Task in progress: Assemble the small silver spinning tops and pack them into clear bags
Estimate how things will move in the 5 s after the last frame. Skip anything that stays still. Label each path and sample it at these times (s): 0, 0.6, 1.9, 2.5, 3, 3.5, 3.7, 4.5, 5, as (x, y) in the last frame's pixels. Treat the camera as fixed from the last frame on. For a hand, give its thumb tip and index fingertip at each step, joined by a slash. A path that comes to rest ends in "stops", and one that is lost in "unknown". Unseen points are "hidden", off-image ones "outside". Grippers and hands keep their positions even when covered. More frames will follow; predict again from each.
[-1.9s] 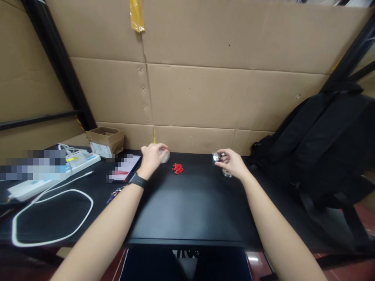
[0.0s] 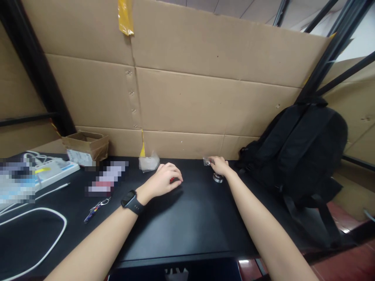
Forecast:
silver metal disc: hidden hidden (191, 170) (194, 170) (194, 170) (190, 172) (190, 172) (187, 171) (177, 165)
small clear plastic bag: (207, 162) (205, 161) (190, 172) (187, 167) (188, 170) (188, 173) (188, 173) (189, 174) (197, 161)
small red peg: hidden hidden hidden hidden hidden hidden hidden (183, 172) (174, 165)
left hand: (182, 181)/(182, 183) (182, 182)/(184, 183) (186, 178)/(187, 171) (173, 166)/(173, 169) (173, 166)/(183, 166) (182, 173)/(184, 173) (183, 176)/(184, 174) (181, 171)/(181, 172) (172, 164)/(171, 165)
right hand: (211, 163)/(207, 159) (210, 166)/(205, 161) (188, 172)/(190, 171) (191, 172)/(193, 170) (195, 174)/(193, 169) (193, 176)/(191, 171) (193, 176)/(191, 171) (193, 175)/(191, 168) (206, 163)/(206, 152)

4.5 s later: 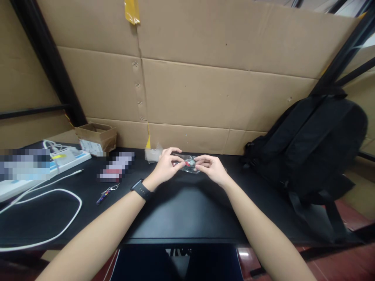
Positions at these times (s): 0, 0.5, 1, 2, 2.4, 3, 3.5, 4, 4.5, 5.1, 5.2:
silver metal disc: hidden hidden (186, 167) (193, 165) (193, 164) (221, 164) (220, 169) stops
silver metal disc: (190, 163) (181, 157) (186, 170) (191, 177) (191, 177) (191, 177) (191, 177) (191, 177) (191, 166) (219, 161) (222, 164)
small clear plastic bag: (192, 165) (201, 154) (204, 159) stops
small red peg: (187, 164) (178, 157) (186, 165) (191, 165) (189, 164) (174, 164) hidden hidden hidden hidden hidden
small red peg: hidden hidden hidden (191, 178) (191, 178) (191, 178) (191, 178) (190, 172) (190, 166) (173, 163) (172, 163)
left hand: (185, 163)/(185, 164) (176, 156)/(175, 157) (184, 164)/(184, 168) (191, 167)/(191, 166) (185, 162)/(186, 163) (173, 163)/(172, 166) (190, 174)/(192, 174) (192, 176)/(192, 179) (188, 163)/(189, 164) (173, 161)/(171, 164) (173, 161)/(170, 164)
right hand: (196, 167)/(195, 160) (209, 157)/(210, 146) (186, 179)/(184, 162) (192, 170)/(190, 161) (192, 170)/(192, 161) (221, 169)/(219, 161) (222, 173)/(220, 167) (208, 172)/(205, 163) (186, 171)/(189, 158) (217, 165)/(218, 160) (221, 169)/(221, 164)

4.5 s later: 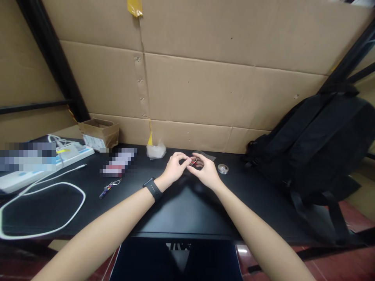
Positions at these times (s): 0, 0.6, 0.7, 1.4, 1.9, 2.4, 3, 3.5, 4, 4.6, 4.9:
silver metal disc: (193, 163) (221, 159) (224, 162) (222, 168) stops
small clear plastic bag: (206, 156) (206, 156) (206, 156) (206, 156) (197, 152) (195, 145) (199, 124) (196, 117) (192, 121) (197, 128) (204, 127)
small red peg: (191, 163) (174, 160) (174, 160) (172, 161) hidden hidden hidden hidden hidden hidden hidden
left hand: (190, 160)/(191, 162) (174, 158)/(172, 161) (175, 158)/(172, 161) (172, 155)/(171, 157) (172, 157)/(173, 157) (185, 154)/(182, 147) (190, 160)/(190, 149) (190, 166)/(189, 145) (188, 168)/(187, 144) (187, 163)/(186, 145) (190, 163)/(196, 159)
right hand: (187, 168)/(191, 155) (218, 164)/(220, 158) (222, 167)/(223, 163) (221, 174)/(220, 163) (201, 159)/(197, 153) (199, 152)/(201, 149) (196, 161)/(194, 149) (196, 168)/(197, 145) (196, 171)/(197, 145) (194, 163)/(193, 159) (195, 157)/(193, 159)

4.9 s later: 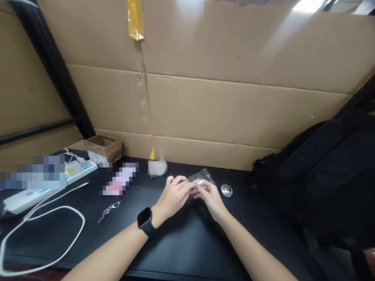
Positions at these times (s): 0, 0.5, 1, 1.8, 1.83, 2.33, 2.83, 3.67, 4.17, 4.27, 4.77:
small clear plastic bag: (200, 181) (198, 188) (198, 190) (201, 185) (201, 185) (163, 157) (160, 166) (161, 165) stops
left hand: (190, 189)/(197, 185) (187, 188)/(193, 188) (184, 190)/(194, 189) (193, 195)/(197, 194) (193, 195)/(197, 194) (159, 164)/(164, 160) (161, 174)/(162, 171) (158, 174)/(162, 168) (159, 170)/(162, 169) (160, 170)/(162, 170) (161, 170)/(166, 168)
right hand: (196, 184)/(194, 183) (198, 183)/(198, 188) (198, 186)/(199, 183) (199, 184)/(206, 177) (199, 184)/(205, 177) (205, 176)/(207, 174) (204, 177)/(206, 174) unknown

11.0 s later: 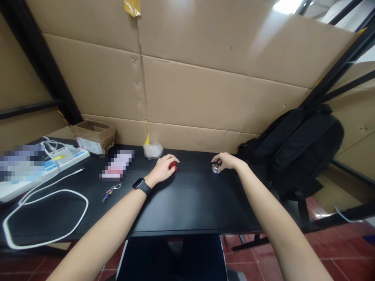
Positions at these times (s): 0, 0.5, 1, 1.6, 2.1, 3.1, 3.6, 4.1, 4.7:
silver metal disc: (216, 168) (216, 167) (216, 167) (216, 167) (216, 167) (215, 166) (215, 167) (215, 166) (203, 160)
small red peg: hidden hidden hidden hidden hidden hidden hidden (175, 165) (189, 160)
left hand: (173, 166)/(179, 163) (163, 192)/(165, 179) (161, 197)/(164, 183) (160, 198)/(164, 183) (160, 198)/(164, 183) (174, 165)/(173, 165) (172, 165)/(171, 165) (174, 163)/(176, 165) (189, 160)/(189, 162)
right hand: (219, 172)/(212, 163) (209, 198)/(206, 183) (208, 199)/(206, 185) (208, 199)/(206, 185) (208, 199)/(206, 186) (216, 171)/(213, 164) (216, 170)/(214, 165) (217, 170)/(215, 164) (206, 166)/(199, 155)

